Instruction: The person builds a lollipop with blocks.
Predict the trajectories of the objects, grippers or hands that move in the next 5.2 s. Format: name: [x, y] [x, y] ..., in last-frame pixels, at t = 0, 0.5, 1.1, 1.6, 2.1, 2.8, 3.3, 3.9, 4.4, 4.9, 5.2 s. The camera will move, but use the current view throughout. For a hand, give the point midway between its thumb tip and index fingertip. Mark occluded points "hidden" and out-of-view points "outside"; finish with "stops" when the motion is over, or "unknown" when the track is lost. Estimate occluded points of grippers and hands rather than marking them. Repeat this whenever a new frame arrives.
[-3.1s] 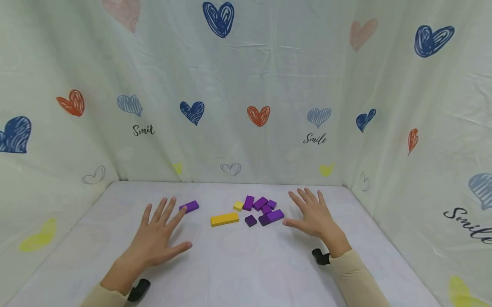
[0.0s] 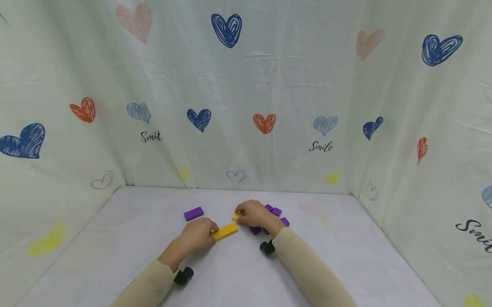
long yellow block: [224, 232] [220, 245] [221, 253] [224, 256] [226, 257] [229, 262] [230, 265] stops
small yellow square block: [237, 217] [234, 225] [235, 231] [235, 235] [232, 236] [230, 241] stops
left hand: [214, 240] [210, 258] [216, 267] [217, 272] [221, 274] [224, 277] [228, 271] stops
right hand: [233, 220] [230, 228] [232, 233] [231, 237] [228, 239] [226, 244] [229, 245] [229, 246] [229, 247] [236, 228] [241, 217]

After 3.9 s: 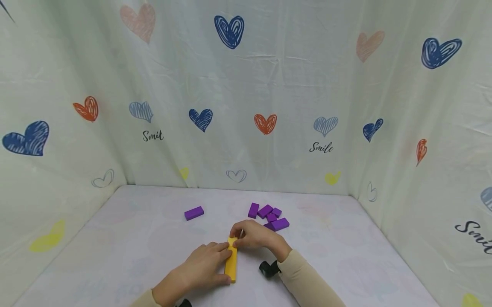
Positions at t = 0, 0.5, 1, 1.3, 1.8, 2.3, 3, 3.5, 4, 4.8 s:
purple rectangular block: [253, 210] [253, 210] [253, 210] [253, 210] [253, 210] [252, 211] [242, 219] [240, 224] [233, 231] [232, 234]
right hand: [229, 245] [229, 246] [236, 227] [242, 217] [248, 212] [249, 214] [241, 220] [238, 223] [231, 231] [229, 235]

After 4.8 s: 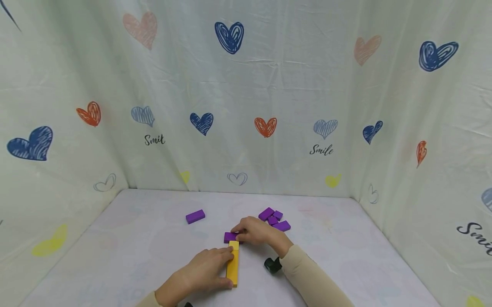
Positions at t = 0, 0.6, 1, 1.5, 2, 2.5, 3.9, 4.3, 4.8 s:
dark purple square block: [257, 232] [257, 232] [257, 231] [247, 226] [233, 227] stops
right hand: [230, 238] [246, 229] [254, 232] [243, 228] [229, 228] [226, 230] [265, 232] [268, 233] [258, 232]

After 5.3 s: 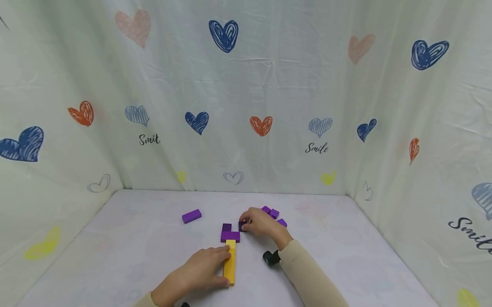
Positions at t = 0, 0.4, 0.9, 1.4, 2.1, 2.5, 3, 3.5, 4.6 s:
purple rectangular block: [265, 210] [265, 210] [265, 210] [264, 211] [263, 213] [263, 213] [262, 213] [260, 214] [253, 222]
right hand: [238, 227] [232, 228] [230, 229] [241, 223] [259, 214] [259, 215] [258, 216] [257, 216] [251, 224]

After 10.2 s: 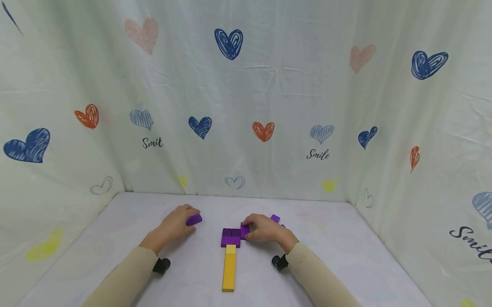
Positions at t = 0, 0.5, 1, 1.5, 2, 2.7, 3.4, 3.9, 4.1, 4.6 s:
purple rectangular block: [193, 220] [193, 220] [197, 223] [205, 228] [216, 230] [219, 229] stops
left hand: [193, 223] [190, 225] [192, 228] [201, 232] [212, 235] stops
right hand: [241, 234] [241, 234] [241, 234] [241, 234] [241, 234] [241, 234] [241, 234] [241, 233] [241, 231] [260, 222]

